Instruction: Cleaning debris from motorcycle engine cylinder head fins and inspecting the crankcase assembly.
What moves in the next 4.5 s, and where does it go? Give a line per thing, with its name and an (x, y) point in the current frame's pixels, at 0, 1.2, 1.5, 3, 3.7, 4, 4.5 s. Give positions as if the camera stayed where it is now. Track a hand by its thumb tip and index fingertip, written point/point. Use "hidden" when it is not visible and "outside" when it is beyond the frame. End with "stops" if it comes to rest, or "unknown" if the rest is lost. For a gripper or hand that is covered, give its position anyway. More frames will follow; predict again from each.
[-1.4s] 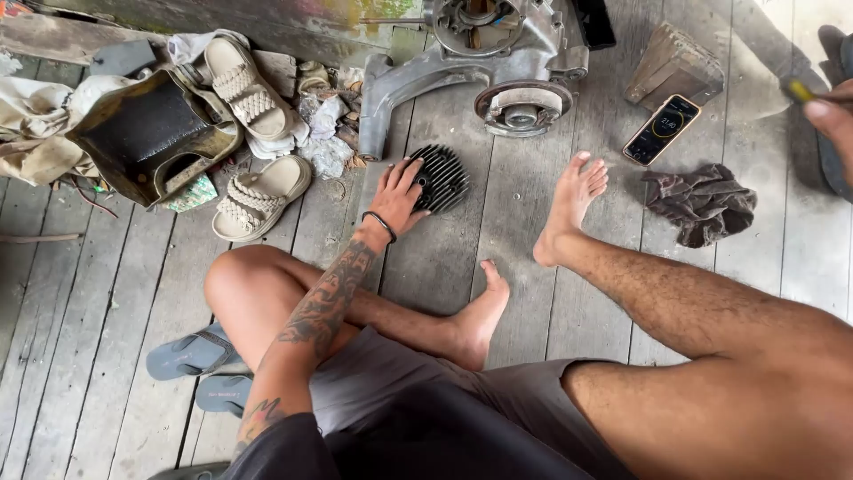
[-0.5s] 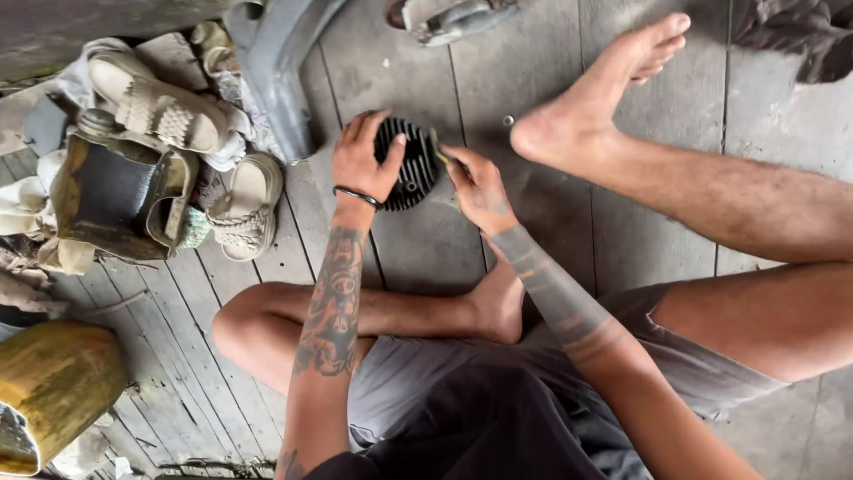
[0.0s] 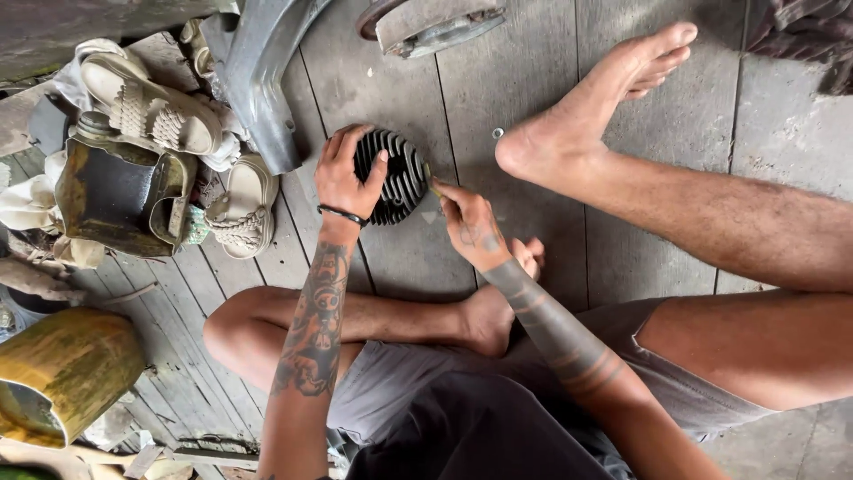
small yellow-handled brush: (436, 188) (420, 171) (421, 177) (428, 213) (426, 211) (424, 214) (414, 186)
right hand: (447, 194)/(433, 177) (429, 195)/(419, 165) (434, 193)/(416, 170) (438, 225)/(425, 205) (436, 224)/(423, 203) (432, 231)/(421, 209) (427, 201)/(410, 179)

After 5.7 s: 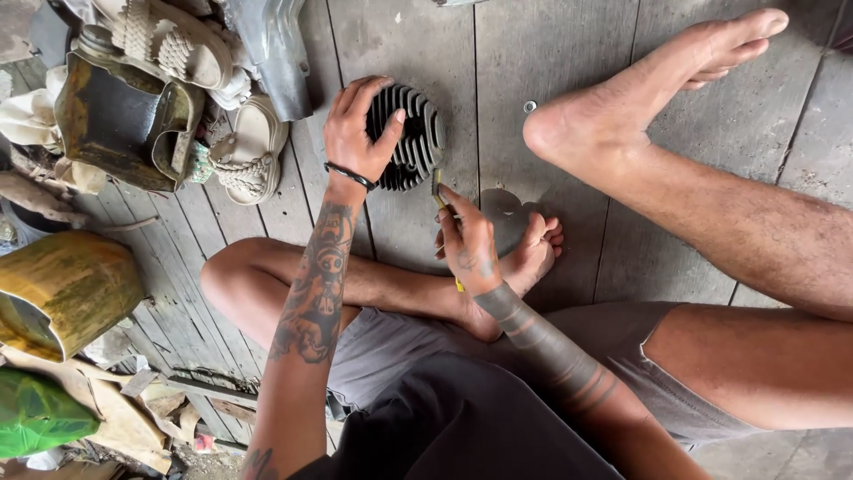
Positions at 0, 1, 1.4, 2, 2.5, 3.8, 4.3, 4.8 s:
finned metal cylinder head: (404, 137) (398, 138) (400, 137) (407, 143) (416, 132) (414, 172) (401, 170) (408, 186)
small yellow-handled brush: (443, 205) (428, 151) (428, 145) (435, 131) (599, 327) (544, 94) (516, 55) (508, 83)
left hand: (402, 111)/(390, 83) (399, 110)/(386, 81) (400, 109)/(385, 80) (408, 116)/(393, 84) (395, 97)/(372, 85) (436, 230)/(412, 138) (425, 203)/(371, 121) (331, 206)/(381, 164)
right hand: (443, 217)/(440, 186) (444, 179)/(424, 146) (442, 170)/(425, 141) (446, 139)/(429, 127) (576, 318)/(568, 273) (544, 91)/(535, 73) (525, 63)/(516, 47) (510, 85)/(508, 81)

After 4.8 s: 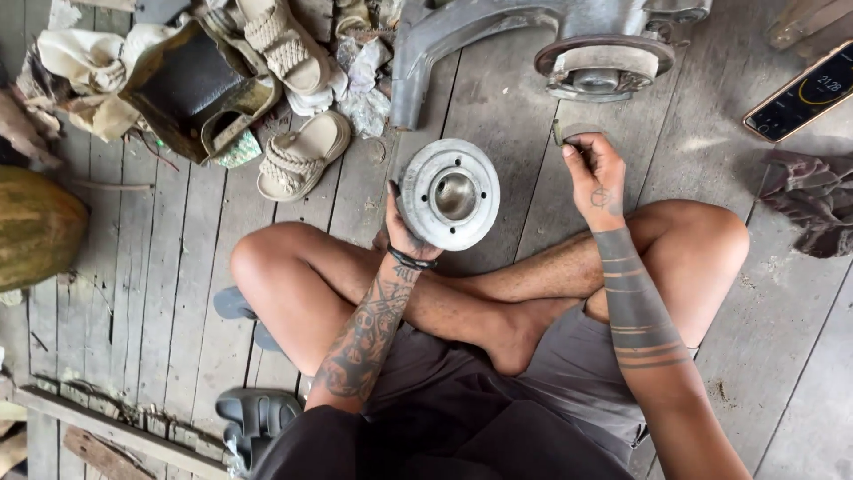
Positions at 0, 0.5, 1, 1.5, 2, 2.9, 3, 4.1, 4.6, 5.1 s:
finned metal cylinder head: (449, 195) (471, 201) (471, 204) (471, 201) (458, 197) (463, 199) (464, 197) (458, 194) stops
small yellow-handled brush: (566, 144) (501, 192) (496, 212) (488, 223) (553, 179) (528, 195) (523, 202) (535, 190) (512, 209) (531, 183)
left hand: (382, 183)/(429, 172) (427, 189)/(452, 186) (421, 184)/(449, 181) (420, 184)/(446, 181) (401, 188)/(436, 176) (426, 186)/(447, 173) (433, 191)/(444, 166) (414, 177)/(438, 173) stops
right hand: (568, 146)/(567, 143) (499, 192)/(498, 191) (483, 213)/(487, 214) (474, 227)/(473, 228) (542, 174)/(538, 172) (508, 192)/(506, 194) (499, 207)/(498, 208) (517, 187)/(516, 187) (494, 213)/(494, 210) (518, 182)/(519, 180)

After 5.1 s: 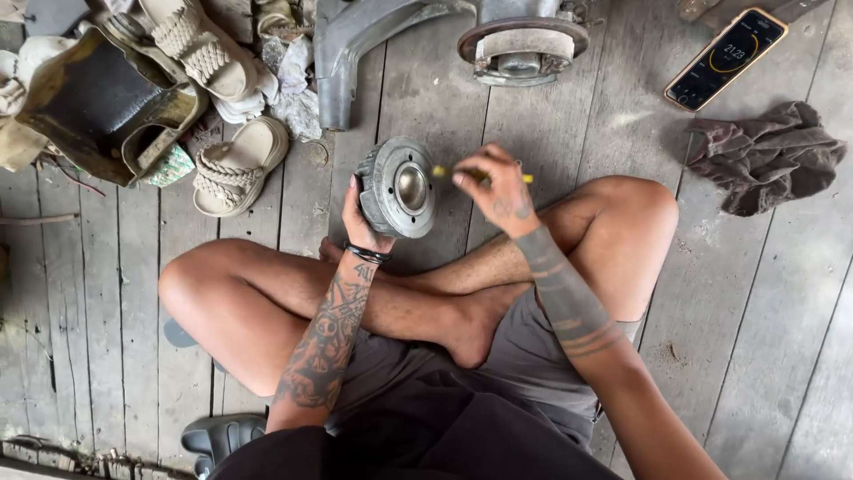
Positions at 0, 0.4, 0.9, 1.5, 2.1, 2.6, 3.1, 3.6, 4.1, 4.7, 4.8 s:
small yellow-handled brush: (469, 175) (447, 208) (465, 187) (439, 208) (438, 205) (439, 208) (455, 196) (446, 197) (440, 211) (440, 206) (445, 192)
left hand: (350, 174)/(375, 170) (351, 175)/(378, 171) (359, 172)/(381, 170) (357, 173)/(377, 172) (354, 168)/(376, 167) (353, 165)/(373, 165) (362, 172)/(379, 171) (364, 168)/(379, 166) (365, 172)/(381, 172) stops
right hand: (457, 174)/(457, 172) (434, 213)/(436, 209) (449, 190)/(452, 188) (435, 206)/(436, 204) (434, 206)/(434, 205) (432, 209)/(430, 208) (444, 196)/(445, 196) (441, 200)/(443, 204) (424, 215)/(425, 214) (430, 213)/(430, 212) (441, 198)/(441, 194)

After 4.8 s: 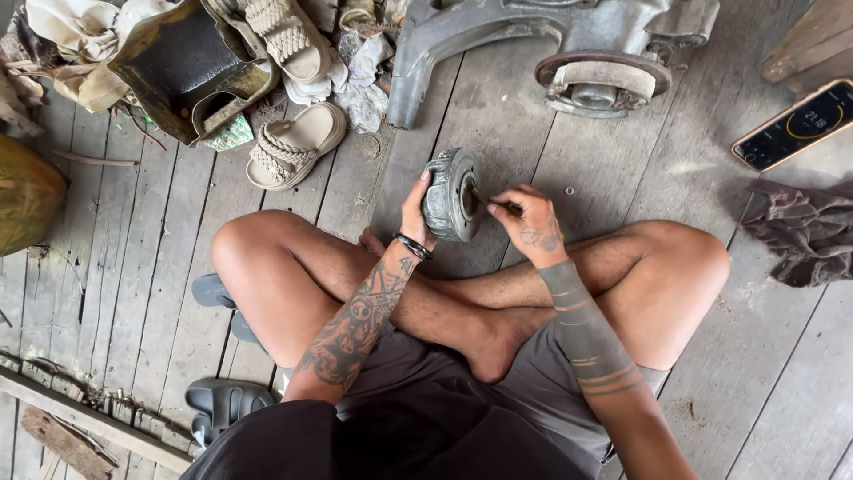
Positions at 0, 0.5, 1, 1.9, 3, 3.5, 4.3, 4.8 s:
small yellow-handled brush: (497, 203) (495, 214) (488, 222) (516, 206) (498, 221) (515, 207) (515, 208) (503, 220)
left hand: (426, 171)/(442, 171) (425, 173)/(441, 175) (421, 170)/(436, 173) (403, 176)/(433, 173) stops
right hand: (492, 207)/(493, 203) (487, 214)/(486, 215) (475, 220)/(475, 221) (500, 205)/(501, 205) (483, 223)/(481, 221) (497, 206)/(499, 207) (499, 205)/(499, 202) (488, 219)/(486, 217)

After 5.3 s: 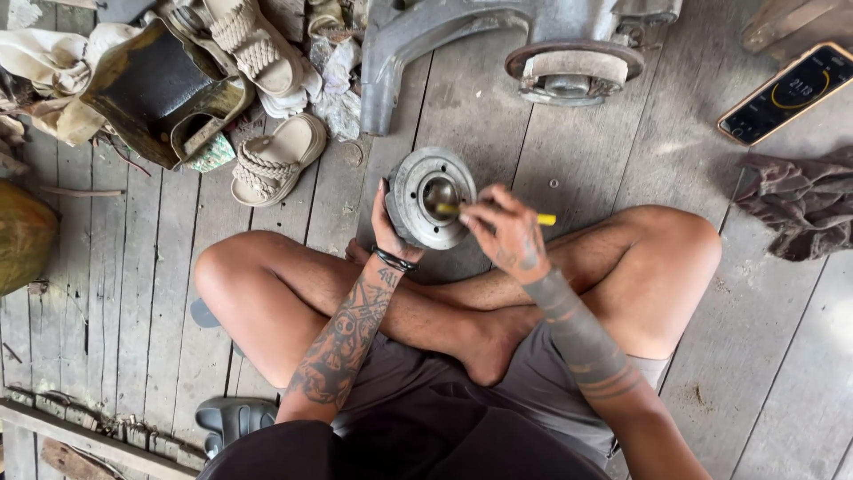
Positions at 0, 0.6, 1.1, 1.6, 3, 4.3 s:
finned metal cylinder head: (432, 197) (431, 193) (433, 193) (430, 197) (445, 215) (446, 212)
small yellow-handled brush: (482, 213) (482, 211) (490, 200) (494, 207) (506, 188) (487, 200)
left hand: (379, 179)/(412, 172) (385, 173)/(410, 168) (391, 172)/(412, 171) (375, 184)/(409, 173) (401, 194)/(431, 188) (412, 187)/(438, 187)
right hand: (466, 212)/(465, 215) (463, 211)/(462, 211) (473, 198)/(471, 198) (477, 208)/(480, 204) (491, 186)/(490, 181) (474, 199)/(474, 198)

